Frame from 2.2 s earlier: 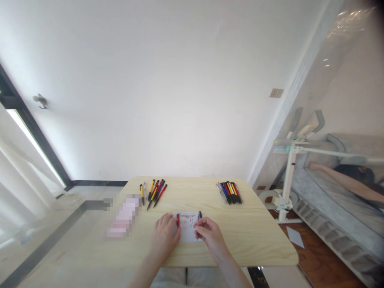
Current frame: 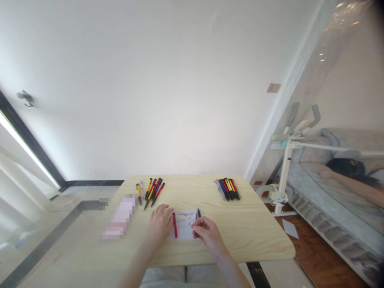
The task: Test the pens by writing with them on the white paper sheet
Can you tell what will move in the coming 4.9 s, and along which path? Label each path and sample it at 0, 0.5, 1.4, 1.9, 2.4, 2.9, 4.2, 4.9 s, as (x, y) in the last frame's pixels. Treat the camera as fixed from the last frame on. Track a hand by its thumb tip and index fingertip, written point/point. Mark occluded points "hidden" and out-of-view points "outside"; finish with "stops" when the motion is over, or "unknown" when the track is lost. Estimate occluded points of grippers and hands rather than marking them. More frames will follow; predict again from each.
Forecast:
left hand: (171, 217)/(175, 213) (172, 222)/(171, 216) (167, 226)/(165, 219) (165, 227)/(163, 222) (165, 228)/(164, 225) (164, 229)/(165, 223) (164, 228)/(165, 224) (162, 229)/(169, 222)
right hand: (194, 227)/(196, 226) (193, 227)/(195, 227) (189, 224)/(190, 223) (182, 224)/(176, 228) (199, 215)/(197, 216) (212, 222)/(208, 213) (212, 227)/(206, 217) (186, 223)/(183, 227)

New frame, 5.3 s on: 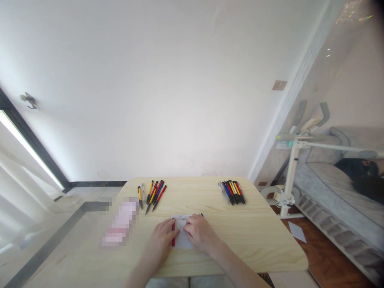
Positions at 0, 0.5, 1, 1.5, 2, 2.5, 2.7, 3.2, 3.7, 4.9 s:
left hand: (168, 238)/(181, 232) (169, 234)/(172, 234) (174, 231)/(178, 228) (179, 231)/(180, 221) (179, 231)/(179, 222) (178, 231)/(178, 223) (176, 231)/(175, 221) (175, 231)/(176, 226) (177, 232)/(178, 229) (182, 238)/(181, 239)
right hand: (187, 232)/(186, 235) (186, 230)/(187, 234) (195, 228)/(191, 229) (202, 229)/(201, 228) (201, 233)/(202, 232) (213, 242)/(214, 239) (216, 243)/(216, 241) (205, 239)/(205, 233) (204, 231)/(203, 226) (186, 229)/(186, 228)

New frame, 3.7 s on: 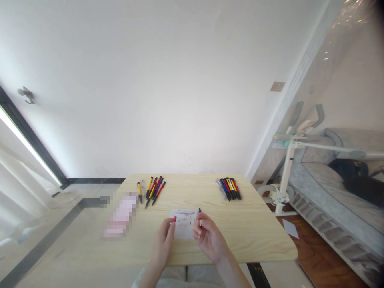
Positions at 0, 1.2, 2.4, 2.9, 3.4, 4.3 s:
red pen barrel: (173, 221) (176, 229) (176, 230) (175, 225) stops
left hand: (176, 224)/(177, 222) (180, 230)/(179, 230) (181, 230)/(181, 231) (177, 225)/(180, 229) stops
right hand: (201, 222)/(200, 218) (184, 221)/(184, 221) (184, 225)/(181, 226) (204, 221)/(199, 218) (197, 230)/(199, 233) (195, 234)/(196, 238)

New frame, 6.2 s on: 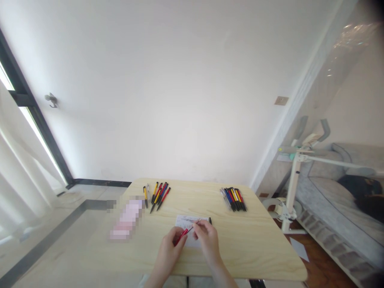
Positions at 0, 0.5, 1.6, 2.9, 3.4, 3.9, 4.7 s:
thin pen ink refill: (193, 227) (191, 229) (186, 225) (186, 223) (187, 222) (185, 225) (185, 226)
right hand: (197, 221)/(197, 224) (195, 222)/(195, 224) (213, 226)/(209, 224) (197, 210)/(196, 211) (194, 210)/(194, 210) (188, 217)/(189, 219) (187, 219)/(187, 222)

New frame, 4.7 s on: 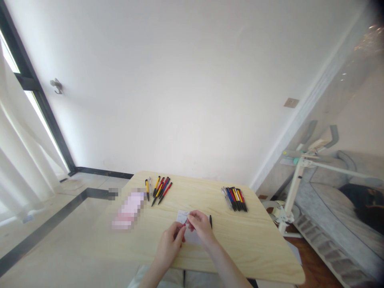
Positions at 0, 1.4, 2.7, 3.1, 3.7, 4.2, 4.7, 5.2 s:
black pen grip tip: (211, 221) (216, 223) (223, 222) (224, 222) (225, 222) (223, 223) (208, 210) (200, 208)
right hand: (188, 215)/(189, 218) (218, 227)/(213, 223) (224, 223)/(222, 216) (224, 223)/(223, 215) (225, 222)/(224, 213) (224, 222)/(224, 221) (212, 208)/(210, 209) (205, 205)/(203, 206)

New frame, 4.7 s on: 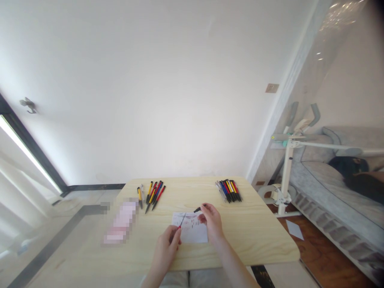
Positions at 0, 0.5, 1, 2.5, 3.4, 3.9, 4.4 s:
black pen grip tip: (199, 209) (191, 208) (189, 208) (184, 215) (181, 223) stops
right hand: (203, 206)/(202, 206) (195, 204)/(195, 205) (194, 204)/(193, 204) (186, 209)/(186, 208) (182, 216)/(183, 218) (181, 217)/(184, 221) (186, 215)/(182, 215)

